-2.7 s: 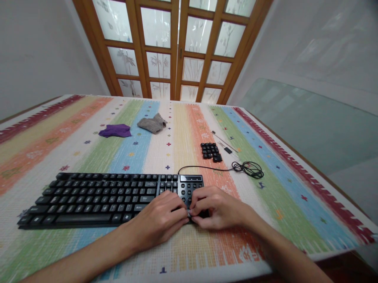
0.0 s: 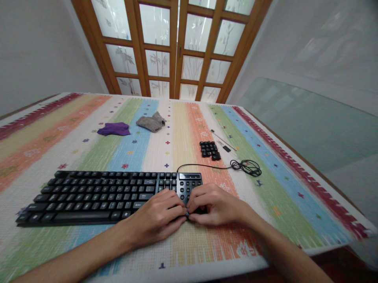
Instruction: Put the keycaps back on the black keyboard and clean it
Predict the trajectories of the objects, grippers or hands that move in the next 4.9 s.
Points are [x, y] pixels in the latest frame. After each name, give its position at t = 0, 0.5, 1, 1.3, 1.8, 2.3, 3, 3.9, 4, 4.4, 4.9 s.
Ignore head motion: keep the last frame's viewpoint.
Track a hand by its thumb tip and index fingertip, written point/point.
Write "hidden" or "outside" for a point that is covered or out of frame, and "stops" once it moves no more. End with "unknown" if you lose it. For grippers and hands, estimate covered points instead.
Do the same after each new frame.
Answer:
wide black keycap: [187, 213] [185, 206] [185, 216] [185, 216] [186, 215] [186, 207] [186, 216] [186, 190] [186, 190] [187, 212] [187, 217]
left hand: [184, 216]/[187, 218] [182, 208]/[185, 209] [183, 216]/[183, 221] [182, 216]/[183, 220] [183, 215]/[183, 220] [182, 209]/[188, 208] [183, 217]/[186, 219] [181, 191]/[182, 193] [182, 191]/[182, 193] [184, 214]/[186, 213] [185, 219]/[186, 219]
right hand: [189, 217]/[189, 219] [189, 208]/[188, 211] [189, 218]/[187, 219] [188, 219]/[187, 219] [189, 218]/[187, 217] [188, 207]/[189, 209] [189, 217]/[191, 221] [187, 188]/[188, 189] [188, 188]/[188, 191] [189, 216]/[187, 211] [189, 222]/[189, 218]

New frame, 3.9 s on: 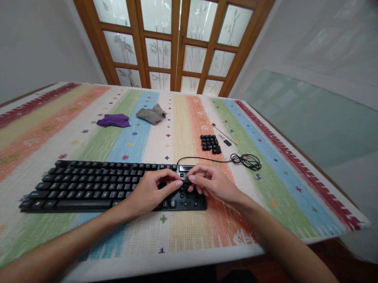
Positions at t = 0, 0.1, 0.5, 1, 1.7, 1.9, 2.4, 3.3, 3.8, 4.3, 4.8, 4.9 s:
wide black keycap: [185, 181] [185, 181] [186, 202] [186, 206] [185, 204] [185, 205] [188, 203] [188, 203] [188, 203] hidden hidden hidden
small square black keycap: [214, 152] [214, 152] [214, 152] [214, 152] [214, 152] [214, 152] [214, 152] [214, 152] [214, 152] [197, 204] stops
left hand: [181, 182]/[182, 184] [181, 182]/[182, 184] [183, 204]/[186, 203] [184, 209]/[185, 209] [184, 207]/[184, 214] [185, 208]/[183, 214] [184, 208]/[183, 210] [181, 206]/[182, 209] [185, 211]/[189, 214] [184, 214]/[190, 212] [186, 216]/[194, 210] [186, 216]/[195, 209]
right hand: [187, 179]/[187, 180] [188, 179]/[188, 182] [189, 206]/[186, 201] [188, 211]/[188, 208] [186, 208]/[194, 213] [184, 212]/[194, 212] [194, 187]/[195, 189] [213, 155]/[213, 156] [212, 154]/[211, 154] [198, 206]/[196, 198] [196, 209]/[195, 203] [196, 208]/[196, 202]

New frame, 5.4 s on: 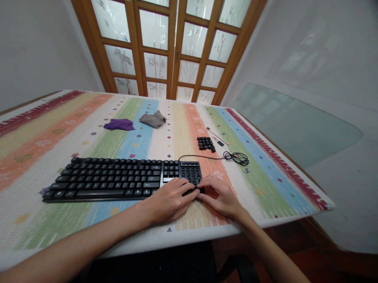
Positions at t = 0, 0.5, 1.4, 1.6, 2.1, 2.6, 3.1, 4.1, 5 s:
left hand: [191, 202]/[199, 195] [193, 201]/[199, 196] [193, 198]/[199, 196] [194, 199]/[199, 196] [191, 200]/[198, 196] [190, 201]/[194, 199] [189, 199]/[193, 200] [189, 199]/[191, 200] [190, 202]/[198, 198]
right hand: [197, 194]/[197, 189] [199, 193]/[198, 188] [199, 194]/[197, 191] [200, 194]/[196, 193] [200, 195]/[198, 191] [198, 195]/[195, 194] [200, 194]/[200, 197] [199, 194]/[196, 191] [198, 196]/[195, 195]

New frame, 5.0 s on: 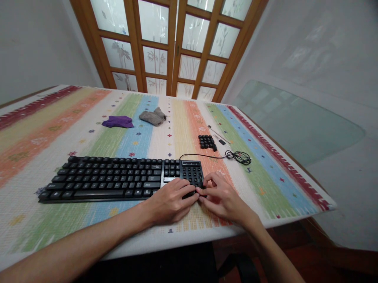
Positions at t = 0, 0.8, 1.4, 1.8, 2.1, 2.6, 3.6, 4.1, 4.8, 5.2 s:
long black keycap: [214, 148] [214, 148] [216, 149] [209, 172] [205, 189] stops
right hand: [200, 196]/[197, 196] [216, 151]/[215, 146] [215, 152]/[212, 150] [210, 178]/[208, 171] [204, 198]/[202, 188] [205, 195]/[200, 181] [207, 193]/[199, 185] [208, 193]/[199, 185] [207, 192]/[199, 184] [205, 193]/[199, 190]

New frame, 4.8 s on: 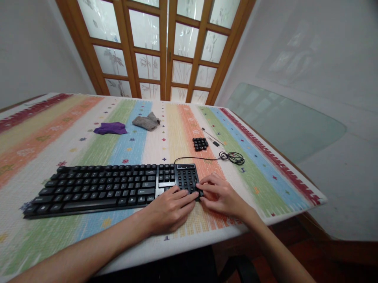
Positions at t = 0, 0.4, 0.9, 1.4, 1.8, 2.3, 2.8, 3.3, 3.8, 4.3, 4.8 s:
left hand: [189, 213]/[196, 205] [190, 212]/[201, 201] [191, 215]/[202, 200] [191, 214]/[201, 202] [191, 212]/[198, 203] [190, 214]/[199, 202] [189, 214]/[198, 203] [188, 209]/[193, 207] stops
right hand: [203, 196]/[194, 188] [201, 197]/[194, 194] [203, 194]/[201, 198] [201, 193]/[201, 197] [196, 190]/[196, 194] [202, 195]/[199, 191] [202, 197]/[199, 187] [203, 197]/[199, 193] [204, 196]/[196, 195] [203, 197]/[199, 197] [204, 193]/[199, 196]

